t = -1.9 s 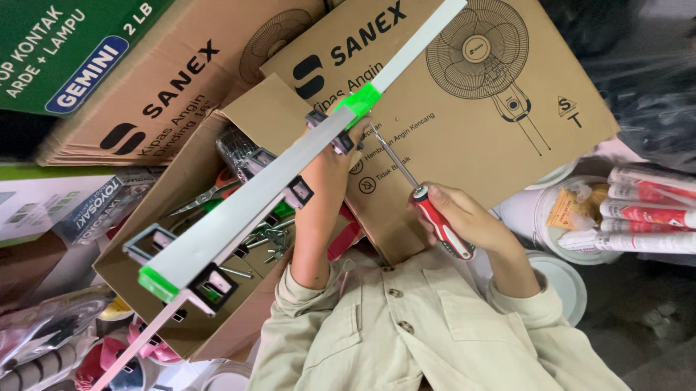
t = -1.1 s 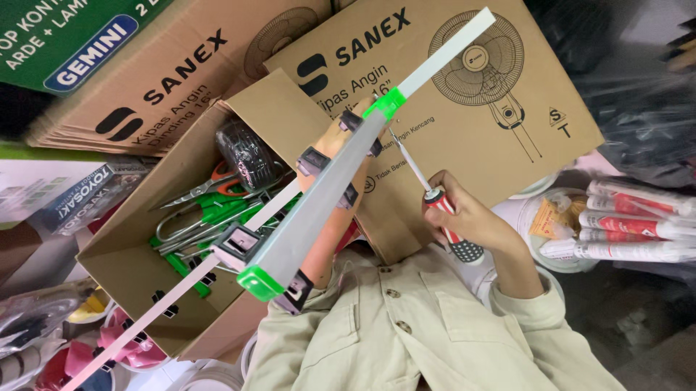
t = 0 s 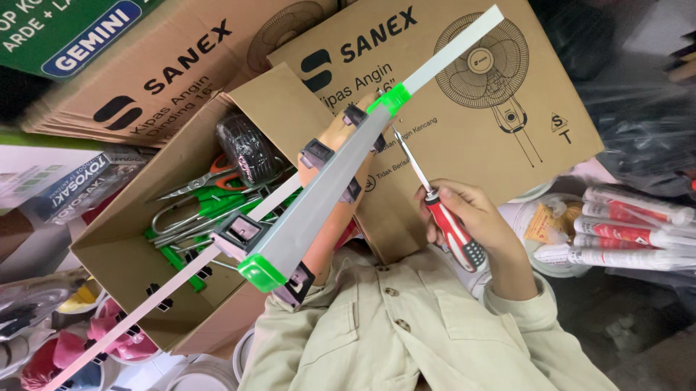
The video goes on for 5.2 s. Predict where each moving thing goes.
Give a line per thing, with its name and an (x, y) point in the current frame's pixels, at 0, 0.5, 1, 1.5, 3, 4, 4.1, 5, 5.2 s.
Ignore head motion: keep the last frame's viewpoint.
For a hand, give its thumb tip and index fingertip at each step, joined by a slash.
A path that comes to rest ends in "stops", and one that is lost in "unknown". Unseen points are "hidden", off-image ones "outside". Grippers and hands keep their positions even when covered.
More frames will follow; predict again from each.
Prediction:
aluminium TV antenna with green joint and black clips: (383, 110) (387, 119) (390, 120) (380, 115) (374, 131) (358, 85) (359, 86) (358, 86) (342, 63)
screwdriver with red, white and black handle: (435, 203) (436, 202) (445, 205) (439, 203) hidden (426, 181) (426, 182) (422, 189) (422, 181)
left hand: (374, 129)/(358, 112) (376, 128)/(358, 104) (387, 132)/(367, 98) (363, 132)/(372, 118) (369, 161)/(335, 101) (341, 120)/(348, 80) (342, 118)/(344, 88) (357, 117)/(345, 98) (345, 88)/(328, 102)
right hand: (443, 189)/(421, 199) (423, 195)/(430, 198) (431, 184)/(417, 202) (418, 172)/(406, 182) (391, 120)/(389, 111) (396, 124)/(388, 139) (395, 126)/(387, 142) (400, 136)/(389, 152) (390, 167)/(386, 157)

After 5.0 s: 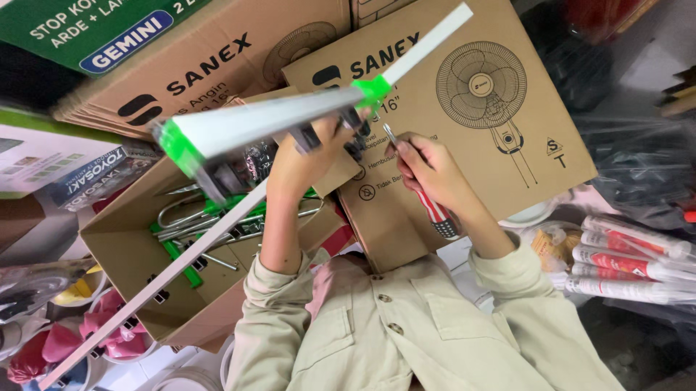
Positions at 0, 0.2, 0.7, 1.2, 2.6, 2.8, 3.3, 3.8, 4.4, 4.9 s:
aluminium TV antenna with green joint and black clips: (364, 93) (350, 73) (357, 91) (366, 114) (368, 54) (385, 86) (416, 161) (431, 172) (432, 162) (435, 159)
left hand: (362, 122)/(352, 105) (352, 95)/(335, 108) (376, 126)/(352, 99) (378, 146)/(349, 102) (359, 83)/(320, 15) (365, 112)/(308, 70) (392, 163)/(404, 138) (404, 164)/(405, 155) (400, 145)/(402, 137) (400, 150)/(400, 134)
right hand: (402, 145)/(391, 159) (391, 174)/(387, 165) (380, 170)/(383, 163) (398, 149)/(397, 120) outside (479, 30)/(478, 7) (528, 125)/(528, 96) (418, 141)/(418, 138) (414, 150)/(429, 117) (416, 123)/(423, 109)

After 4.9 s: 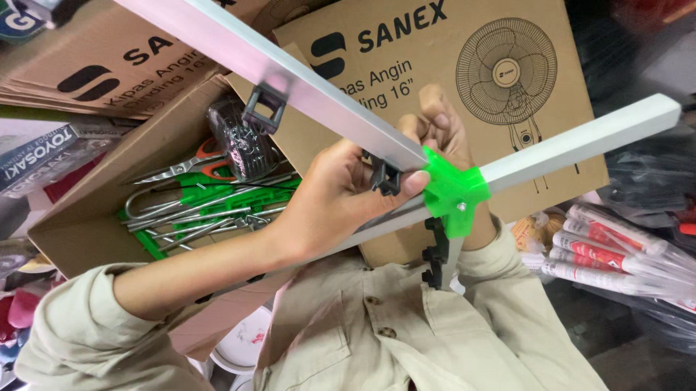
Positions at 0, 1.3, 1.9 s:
left hand: (415, 186)/(413, 161) (430, 184)/(422, 157) (432, 188)/(430, 165)
right hand: (431, 146)/(438, 125) (437, 144)/(453, 119) (437, 153)/(429, 138)

